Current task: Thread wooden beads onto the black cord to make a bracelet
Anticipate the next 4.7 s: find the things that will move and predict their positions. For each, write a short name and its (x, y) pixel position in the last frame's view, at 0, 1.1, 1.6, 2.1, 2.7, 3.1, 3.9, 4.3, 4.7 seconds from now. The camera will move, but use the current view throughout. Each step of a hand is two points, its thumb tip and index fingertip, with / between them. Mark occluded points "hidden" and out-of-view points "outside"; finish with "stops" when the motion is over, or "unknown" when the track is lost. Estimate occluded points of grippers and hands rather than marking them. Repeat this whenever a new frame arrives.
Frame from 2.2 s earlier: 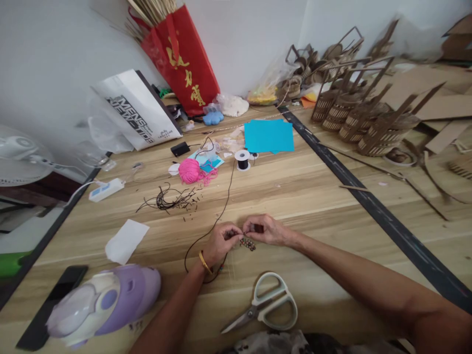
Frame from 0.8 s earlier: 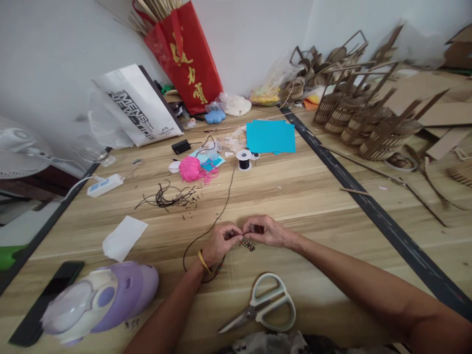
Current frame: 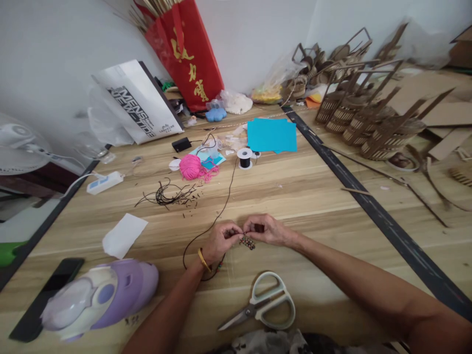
right hand: (245, 237)/(246, 236) (245, 237)/(246, 236) (245, 236)/(247, 236) (245, 234)/(246, 236) (245, 232)/(247, 234) (246, 233)/(247, 234) (241, 255)/(236, 249) (242, 246)/(240, 246) (246, 242)/(247, 243)

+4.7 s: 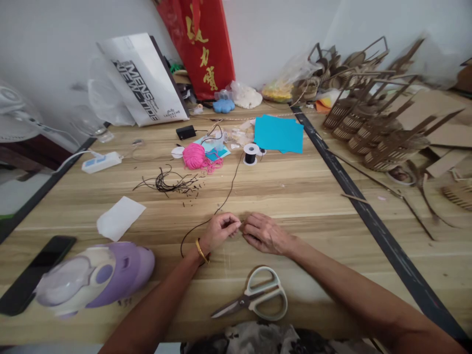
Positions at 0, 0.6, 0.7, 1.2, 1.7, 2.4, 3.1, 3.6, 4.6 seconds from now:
left hand: (243, 225)/(239, 227) (244, 226)/(240, 228) (244, 226)/(240, 228) (245, 228)/(243, 230) (250, 229)/(248, 233) (247, 225)/(247, 227) stops
right hand: (246, 236)/(246, 237) (252, 224)/(250, 222) (253, 221)/(251, 219) (254, 225)/(255, 224) (257, 230)/(255, 231) (257, 229)/(256, 231) (253, 223)/(254, 223) stops

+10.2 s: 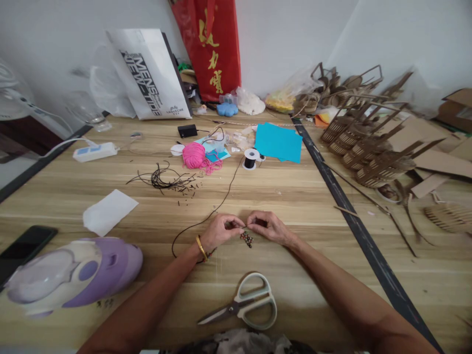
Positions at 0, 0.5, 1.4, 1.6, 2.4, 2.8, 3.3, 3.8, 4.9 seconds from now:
left hand: (245, 232)/(245, 229) (244, 229)/(243, 232) (243, 222)/(238, 224) (244, 225)/(240, 227) stops

